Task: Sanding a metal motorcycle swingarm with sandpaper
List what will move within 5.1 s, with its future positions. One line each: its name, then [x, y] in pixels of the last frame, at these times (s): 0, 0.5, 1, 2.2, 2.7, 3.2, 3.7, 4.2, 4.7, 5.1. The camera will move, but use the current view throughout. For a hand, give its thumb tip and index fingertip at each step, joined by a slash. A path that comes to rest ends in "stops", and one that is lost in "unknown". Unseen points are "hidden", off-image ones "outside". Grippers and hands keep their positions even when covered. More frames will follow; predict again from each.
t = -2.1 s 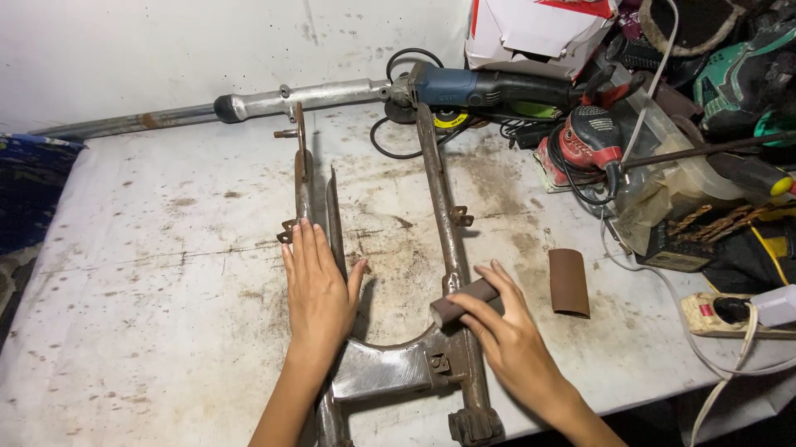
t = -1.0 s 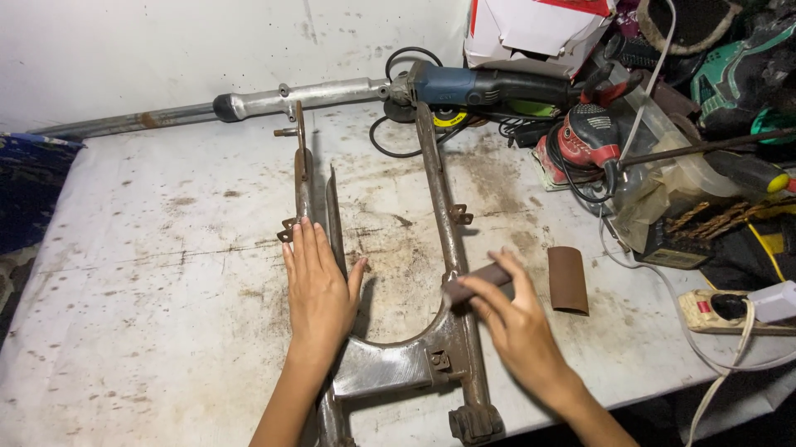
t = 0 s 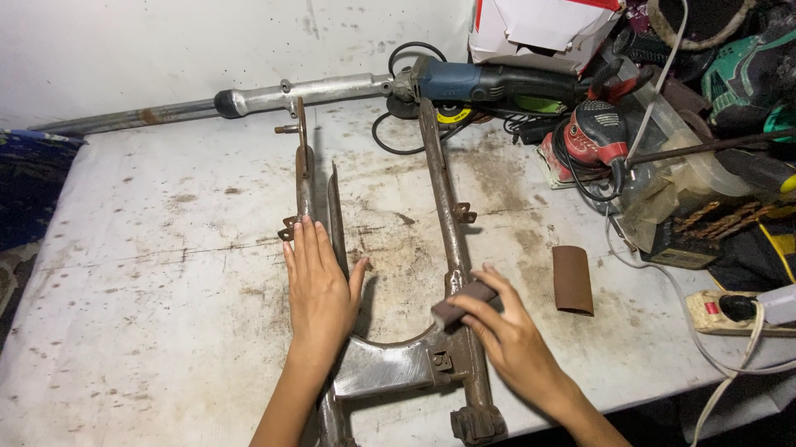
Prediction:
rolled dark brown sandpaper: [465, 302] [486, 283] [464, 308] [487, 274] [460, 297] [477, 272] [444, 311] [470, 278] [464, 289] [462, 302]
right hand: [470, 319]/[453, 301] [490, 305]/[472, 280] [470, 327]/[452, 307] [491, 294]/[475, 271] [462, 318]/[444, 295] [478, 286]/[460, 268] [452, 328]/[433, 310] [470, 295]/[453, 276] [467, 308]/[448, 288] [467, 321]/[448, 297]

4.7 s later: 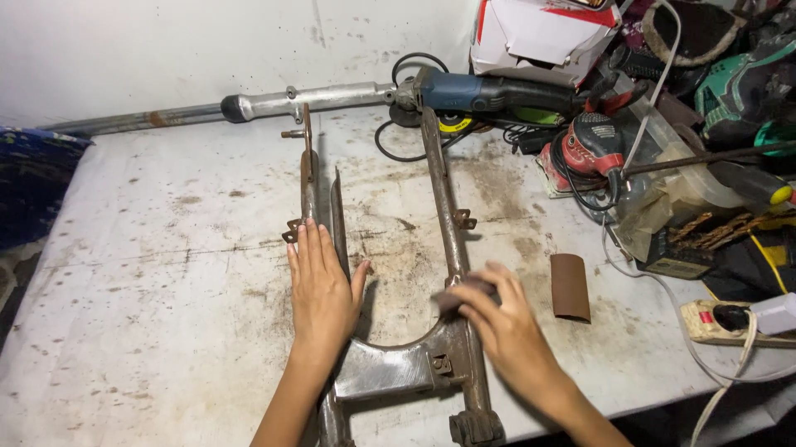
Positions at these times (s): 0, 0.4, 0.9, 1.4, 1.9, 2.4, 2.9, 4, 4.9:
rolled dark brown sandpaper: [464, 293] [462, 306] [449, 305] [467, 279] [441, 308] [438, 272] [459, 226] [438, 245] [465, 214]
right hand: [467, 312]/[448, 292] [467, 325]/[448, 301] [454, 324]/[436, 303] [467, 298]/[453, 278] [443, 320]/[424, 308] [437, 289]/[424, 280] [458, 240]/[448, 230] [436, 261]/[422, 254] [462, 227]/[455, 214]

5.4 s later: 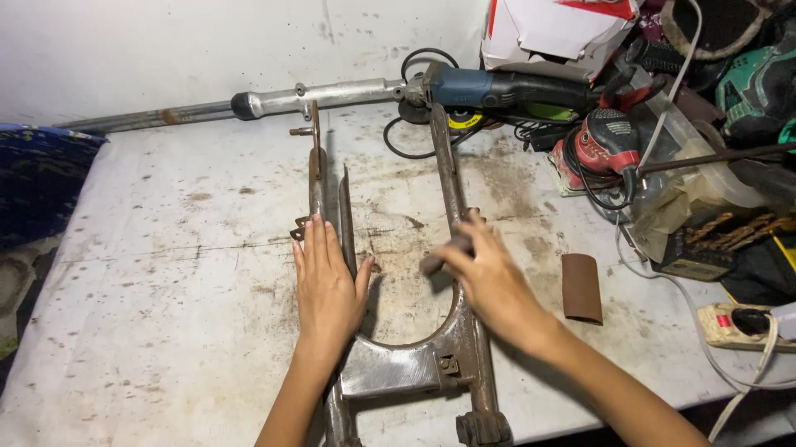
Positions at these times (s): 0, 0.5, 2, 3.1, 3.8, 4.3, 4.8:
rolled dark brown sandpaper: [446, 253] [448, 267] [487, 365] [497, 354] [504, 361] [482, 384] [507, 353]
left hand: [375, 260]/[332, 229] [375, 260]/[332, 228] [372, 258]/[326, 222] [430, 344]/[424, 308] [430, 342]/[421, 313] stops
right hand: [447, 270]/[432, 265] [450, 282]/[434, 269] [505, 378]/[485, 360] [509, 363]/[491, 346] [515, 376]/[496, 353] [500, 403]/[470, 393] [519, 368]/[500, 352]

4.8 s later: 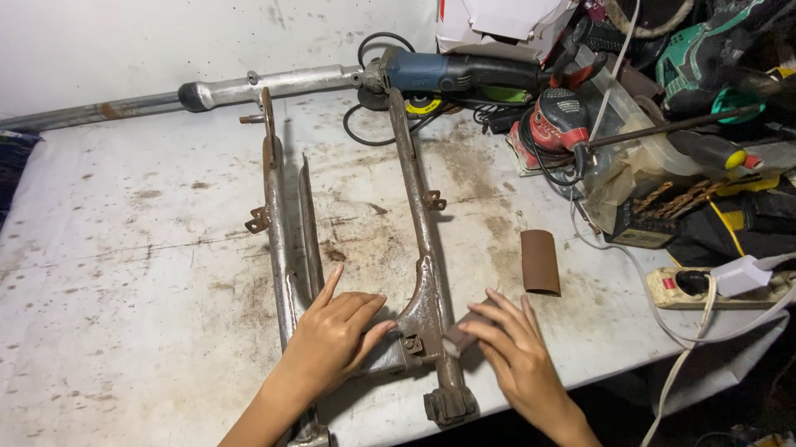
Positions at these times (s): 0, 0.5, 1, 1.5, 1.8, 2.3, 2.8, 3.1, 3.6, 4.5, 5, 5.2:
rolled dark brown sandpaper: [470, 329] [442, 369] [468, 322] [447, 367] [449, 369] [467, 320] [460, 341] [470, 322] [442, 365] [446, 361] [474, 319] [447, 358]
right hand: [482, 343]/[463, 328] [448, 390]/[427, 381] [482, 333]/[465, 316] [461, 381]/[440, 370] [459, 385]/[440, 373] [480, 333]/[462, 312] [475, 356]/[453, 334] [484, 335]/[464, 318] [458, 377]/[434, 367] [458, 376]/[438, 359] [486, 334]/[468, 315] [460, 377]/[438, 363]

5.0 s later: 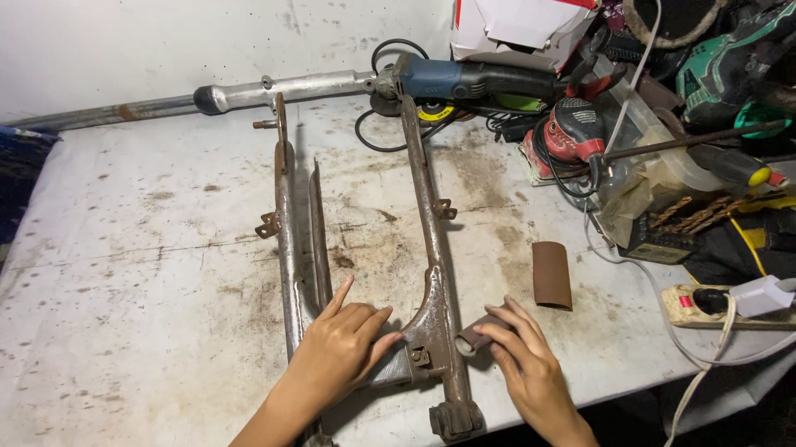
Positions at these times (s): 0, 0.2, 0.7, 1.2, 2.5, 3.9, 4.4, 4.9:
rolled dark brown sandpaper: [483, 333] [454, 372] [479, 341] [485, 316] [499, 341] [458, 377] [461, 383] [479, 341]
right hand: [494, 349]/[476, 329] [467, 392]/[445, 377] [491, 348]/[472, 335] [494, 336]/[489, 310] [498, 357]/[506, 326] [435, 419]/[455, 367] [437, 423]/[450, 379] [455, 380]/[474, 341]

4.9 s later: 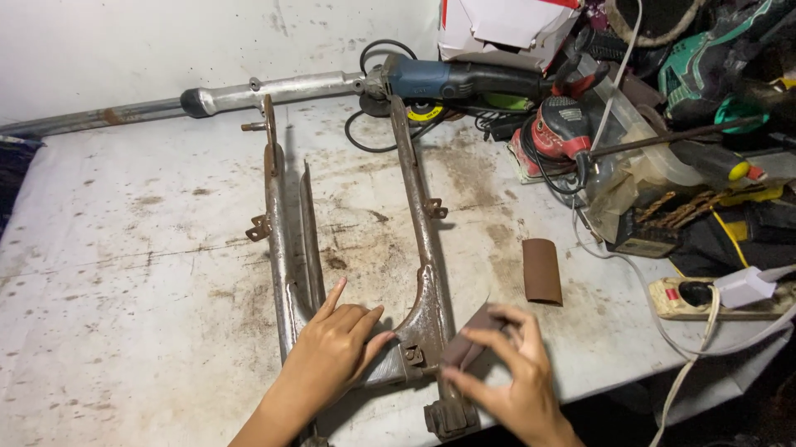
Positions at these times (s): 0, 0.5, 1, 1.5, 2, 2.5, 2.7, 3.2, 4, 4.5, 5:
rolled dark brown sandpaper: [473, 338] [460, 343] [456, 350] [463, 337] [453, 361] [465, 332] [448, 364] [475, 317] [452, 363] [472, 322] [457, 350]
right hand: [450, 378]/[468, 338] [438, 386]/[454, 345] [433, 395]/[453, 351] [443, 374]/[460, 333] [431, 406]/[446, 360] [441, 371]/[460, 330] [426, 405]/[442, 369] [456, 341]/[475, 314] [432, 408]/[445, 368] [450, 354]/[469, 322] [434, 392]/[454, 353]

